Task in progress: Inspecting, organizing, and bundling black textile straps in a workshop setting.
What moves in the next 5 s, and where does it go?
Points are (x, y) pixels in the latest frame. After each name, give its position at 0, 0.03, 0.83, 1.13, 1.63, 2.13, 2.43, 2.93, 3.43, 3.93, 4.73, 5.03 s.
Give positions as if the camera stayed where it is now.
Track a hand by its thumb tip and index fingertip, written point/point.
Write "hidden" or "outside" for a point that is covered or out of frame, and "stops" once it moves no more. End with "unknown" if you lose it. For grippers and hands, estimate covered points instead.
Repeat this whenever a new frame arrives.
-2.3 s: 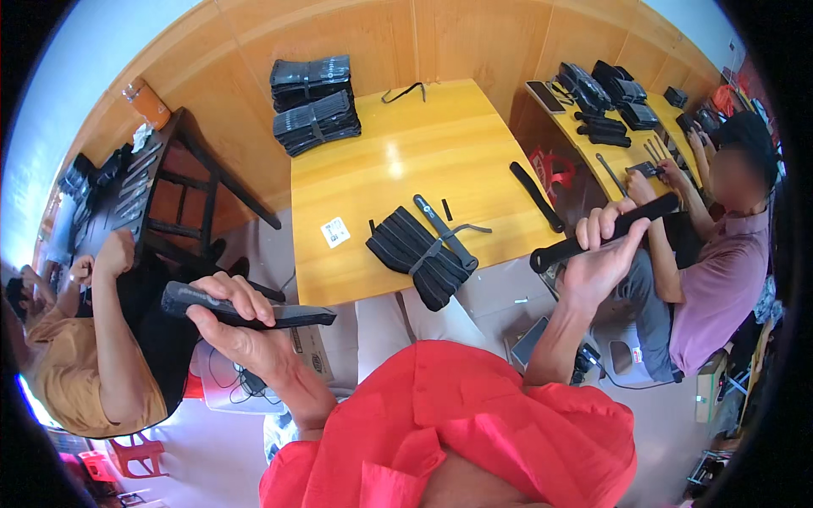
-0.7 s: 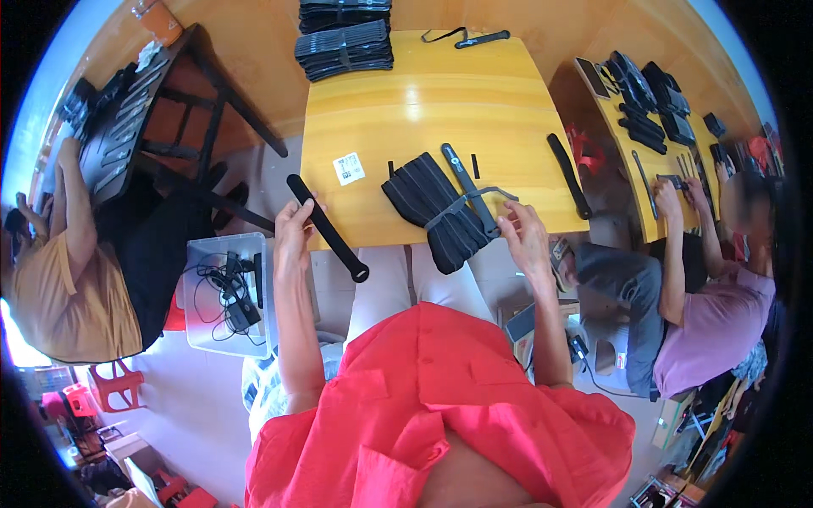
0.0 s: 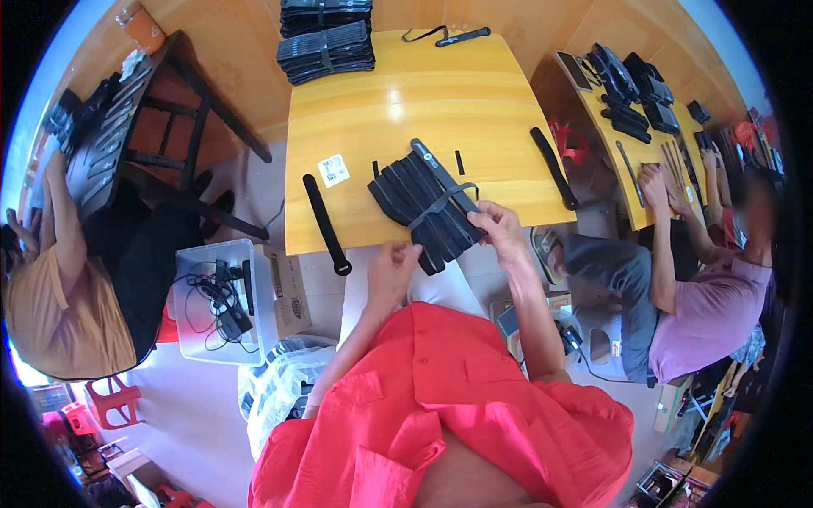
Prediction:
bundle of black straps: (424, 211) (425, 212) (404, 223) (398, 238) (362, 228) (398, 223) (407, 235) (408, 232) (403, 205) (463, 233) (325, 240) (321, 234)
thin stack of black straps: (446, 180) (444, 181) (446, 186) (493, 172) (554, 163) (531, 145) stops
gray tie strap: (441, 202) (440, 203) (437, 226) (443, 248) (391, 245) (426, 238) (425, 237) (428, 237) (450, 238) (568, 91) (451, 123) (420, 34)
left hand: (408, 246)/(401, 242) (414, 249)/(407, 245) (435, 256)/(431, 230) (424, 277)/(419, 244) (385, 274)/(380, 240) (415, 264)/(411, 233) (368, 234)/(411, 224) (391, 257)/(429, 235) (411, 236)/(384, 163) (415, 231)/(464, 182) (342, 287)/(319, 227) (341, 281)/(315, 222)
right hand: (470, 215)/(468, 213) (472, 216)/(468, 213) (465, 231)/(466, 220) (526, 205)/(528, 191) (564, 199)/(571, 195) (470, 222)/(475, 193) (444, 231)/(453, 231) (445, 231)/(448, 235) (494, 243)/(496, 249) (627, 107)/(624, 116) (494, 90)/(497, 96) (458, 4)/outside

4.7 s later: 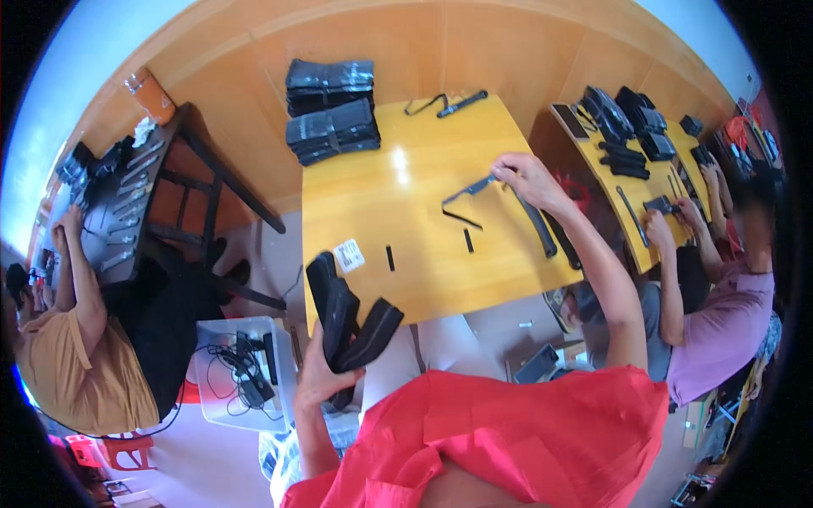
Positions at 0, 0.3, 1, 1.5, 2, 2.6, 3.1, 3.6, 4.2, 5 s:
thin stack of black straps: (344, 307) (344, 307) (344, 307) (344, 307) (344, 307) (344, 307) (340, 305) (382, 325) (400, 274) (423, 278)
bundle of black straps: (348, 330) (342, 323) (504, 234) (530, 216) stops
gray tie strap: (457, 197) (421, 105) stops
left hand: (365, 370)/(341, 316) (364, 364)/(337, 311) (517, 246)/(505, 240) (542, 235)/(503, 218) (452, 250)/(453, 242) (347, 314)/(324, 306) (343, 313)/(332, 310) (362, 332)/(374, 307) (424, 293)/(435, 287) (457, 305)/(456, 288)
right hand: (497, 169)/(499, 174) (455, 76)/(455, 66) (573, 235)/(579, 228) (550, 230)/(553, 219) (565, 222)/(566, 212) (503, 435)/(486, 417) (490, 460)/(466, 463) (433, 314)/(410, 290) (438, 323)/(442, 288) (472, 327)/(467, 310)

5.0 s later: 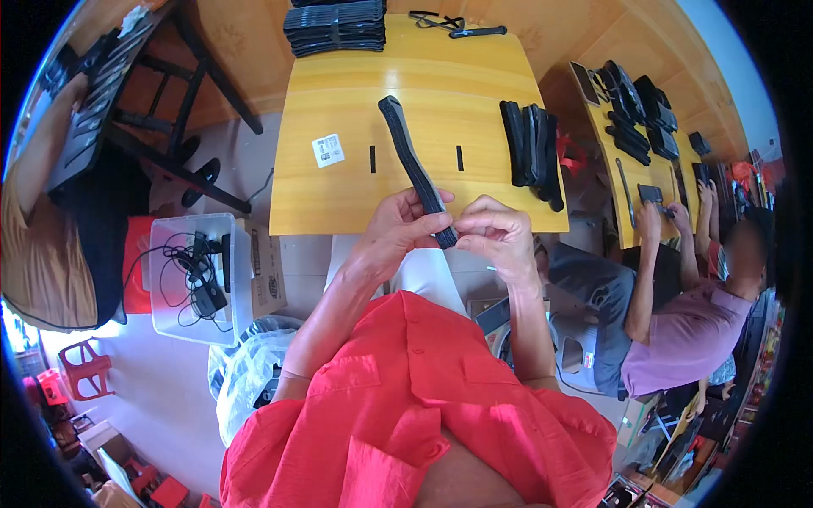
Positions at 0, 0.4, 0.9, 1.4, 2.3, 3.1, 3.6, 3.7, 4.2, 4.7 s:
thin stack of black straps: (415, 171) (415, 172) (459, 206) (456, 202) (314, 187) (306, 173) stops
black strap with logo: hidden hidden (484, 183) (479, 182) (559, 201) (461, 238) (440, 229) (431, 227) (414, 152) (420, 128)
left hand: (446, 214)/(446, 197) (446, 213)/(445, 195) (449, 261)/(460, 245) (443, 227)/(457, 241) (315, 212)/(328, 213) (422, 223)/(433, 212) (420, 230)/(418, 241) (414, 227)/(412, 235) (379, 150)/(377, 154) (380, 121)/(374, 122)
right hand: (457, 244)/(457, 222) (456, 237)/(451, 224) (510, 154)/(511, 155) (499, 141)/(496, 136) (604, 116)/(599, 104) (516, 181)/(504, 171) (473, 215)/(470, 189) (455, 233)/(451, 220) (456, 152)/(460, 155) (459, 124)/(467, 131)

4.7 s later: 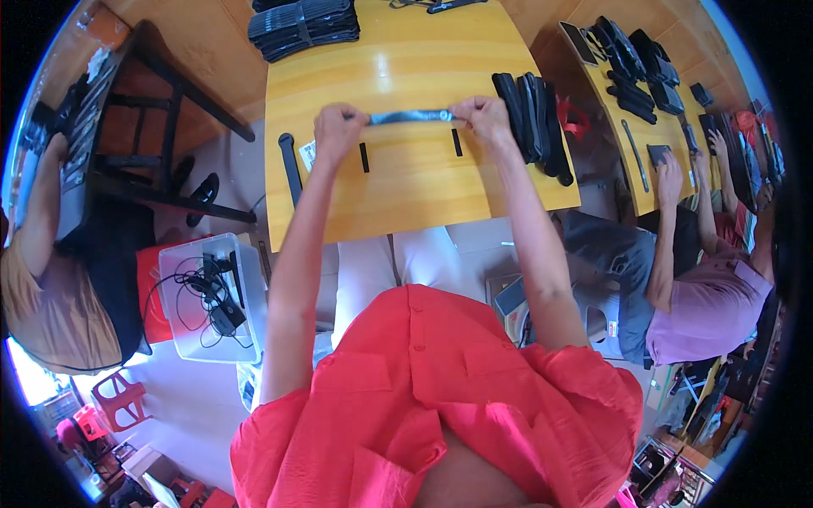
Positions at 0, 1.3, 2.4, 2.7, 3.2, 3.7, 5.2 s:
black strap with logo: (409, 116) (400, 138) (407, 137) (406, 137) (406, 138) (407, 138) (401, 143)
left hand: (366, 116)/(360, 117) (365, 135)/(361, 139) (366, 138)/(358, 140) (364, 139)/(355, 139) (360, 139)/(353, 134) (352, 149)/(350, 143) (304, 199)/(277, 199)
right hand: (450, 105)/(460, 112) (442, 145)/(439, 147) (451, 132)/(455, 133) (451, 130)/(455, 131) (449, 132)/(455, 132) (456, 127)/(457, 131) (453, 156)/(466, 136)

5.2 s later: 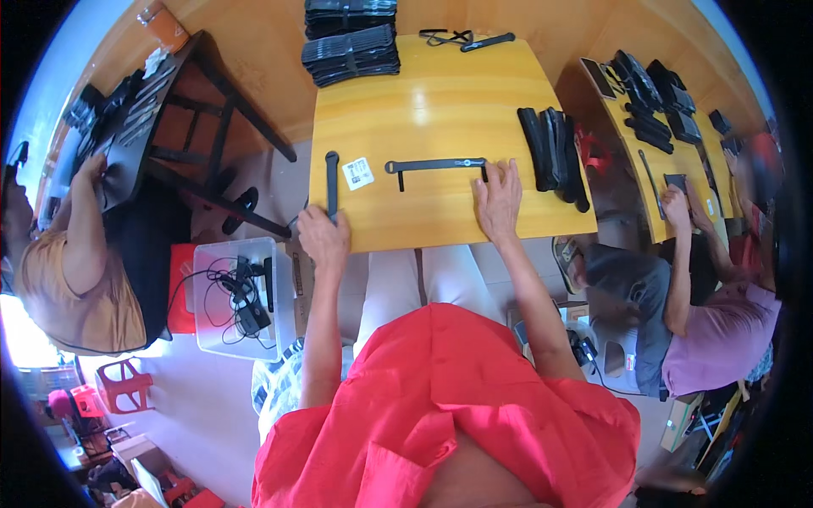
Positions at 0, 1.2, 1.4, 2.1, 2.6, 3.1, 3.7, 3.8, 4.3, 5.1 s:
thin stack of black straps: (333, 199) (415, 180) (415, 181) (411, 180) (432, 180) (482, 192) (456, 178) (462, 192) (278, 200) (332, 206)
black strap with logo: hidden hidden hidden hidden hidden (489, 215) (459, 210) (463, 213) (573, 240) (498, 255)
left hand: (343, 212)/(319, 209) (434, 215)/(441, 198) (440, 217)/(440, 200) (444, 213)/(438, 199) (455, 225)/(452, 200) (459, 252)/(474, 240) (444, 227)/(436, 223) (413, 232)/(406, 222) (268, 235)/(282, 239) (342, 230)/(333, 237)
right hand: (480, 182)/(492, 165) (456, 243)/(454, 217) (462, 242)/(457, 222) (467, 230)/(467, 223) (474, 230)/(473, 227) (509, 199)/(503, 207) (476, 217)/(477, 243) (509, 214)/(516, 235) (606, 245)/(621, 265) (535, 256)/(533, 261)

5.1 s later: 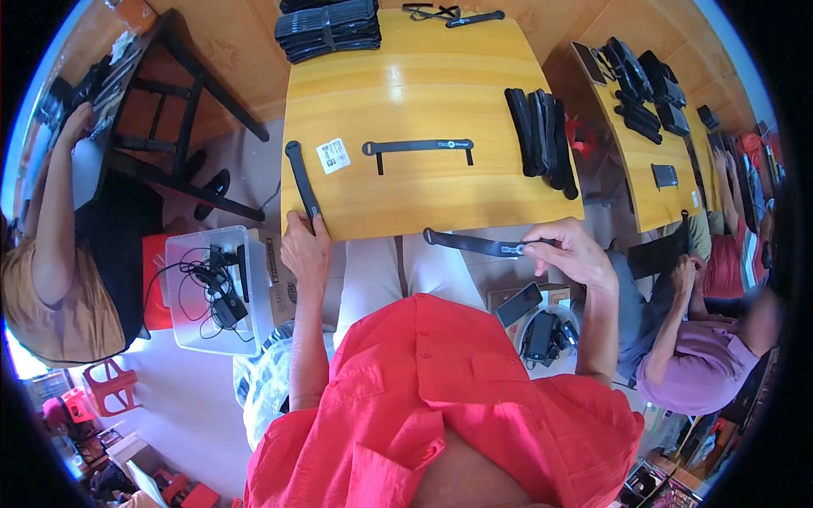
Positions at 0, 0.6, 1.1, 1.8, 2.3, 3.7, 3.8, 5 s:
black strap with logo: (485, 246) (453, 226) (419, 165) (419, 156) stops
left hand: (317, 217)/(307, 224) (431, 233)/(431, 227) (375, 162)/(375, 162) (366, 158)/(363, 157) stops
right hand: (525, 249)/(522, 253) (484, 221)/(482, 225) (480, 160)/(476, 166) (473, 154)/(474, 153) (473, 155)/(475, 154) unknown

